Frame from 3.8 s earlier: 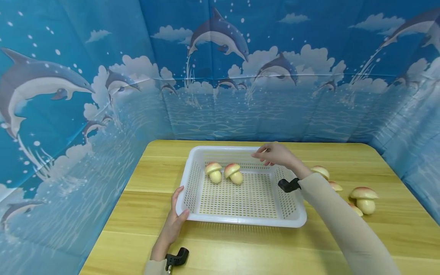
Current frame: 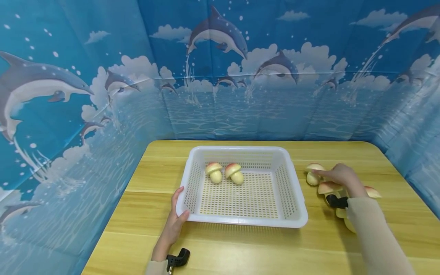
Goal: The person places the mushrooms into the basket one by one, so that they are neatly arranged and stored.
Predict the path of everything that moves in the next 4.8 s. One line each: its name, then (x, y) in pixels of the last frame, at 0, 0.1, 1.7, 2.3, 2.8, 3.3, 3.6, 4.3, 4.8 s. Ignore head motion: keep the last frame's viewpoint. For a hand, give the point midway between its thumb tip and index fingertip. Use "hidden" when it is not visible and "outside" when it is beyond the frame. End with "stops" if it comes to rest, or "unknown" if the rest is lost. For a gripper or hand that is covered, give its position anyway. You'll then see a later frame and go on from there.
cream toy mushroom with reddish cap: (314, 174) (315, 174) (315, 171) (316, 170) (316, 169) (315, 163) (314, 159) (306, 148) (298, 144)

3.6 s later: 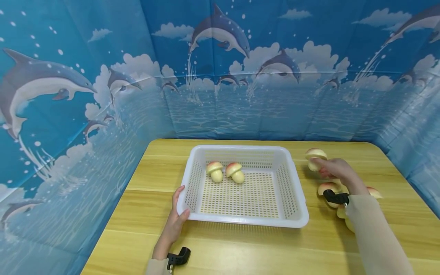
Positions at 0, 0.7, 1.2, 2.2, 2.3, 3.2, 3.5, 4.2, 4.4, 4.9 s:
cream toy mushroom with reddish cap: (316, 159) (308, 148) (300, 144) (280, 144) (279, 144) (264, 149) (262, 150) (259, 156) (259, 157) (257, 162)
right hand: (323, 163) (313, 154) (305, 149) (286, 151) (284, 152) (274, 157) (271, 158) (267, 163) (268, 164) (266, 169)

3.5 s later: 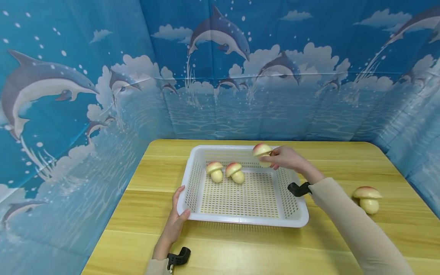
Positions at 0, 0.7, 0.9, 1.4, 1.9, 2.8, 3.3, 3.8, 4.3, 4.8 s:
cream toy mushroom with reddish cap: (263, 154) (260, 161) (260, 162) (258, 166) (257, 169) (257, 172) stops
right hand: (272, 162) (269, 167) (269, 169) (267, 173) (267, 176) stops

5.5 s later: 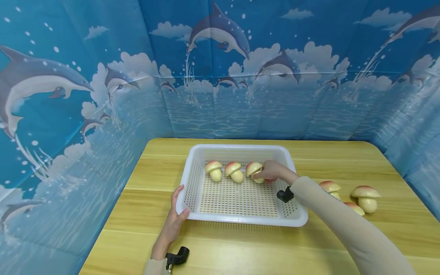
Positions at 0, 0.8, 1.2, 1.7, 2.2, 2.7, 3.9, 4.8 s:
right hand: (265, 178) (266, 180) (267, 180) (268, 180) (270, 175) (278, 161) (336, 178) (343, 192)

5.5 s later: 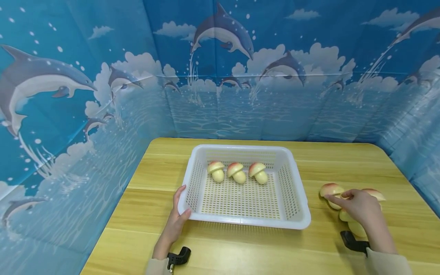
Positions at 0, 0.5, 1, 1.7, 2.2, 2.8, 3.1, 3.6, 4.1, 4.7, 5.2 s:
cream toy mushroom with reddish cap: (332, 196) (331, 195) (328, 193) (323, 190) (321, 190) (319, 188) (319, 188) (320, 182) (321, 172) (306, 158) (288, 151)

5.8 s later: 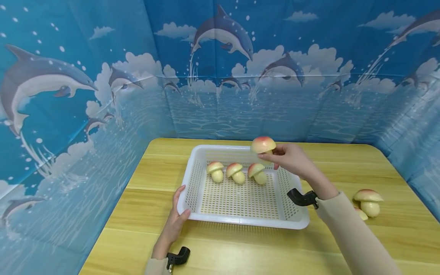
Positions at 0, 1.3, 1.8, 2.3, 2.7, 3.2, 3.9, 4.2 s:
cream toy mushroom with reddish cap: (264, 148) (227, 162) (222, 164) (219, 172) (217, 176) (216, 181) (215, 187) (215, 188)
right hand: (270, 158) (234, 170) (228, 173) (225, 178) (225, 184) (227, 188) (227, 191) (227, 192)

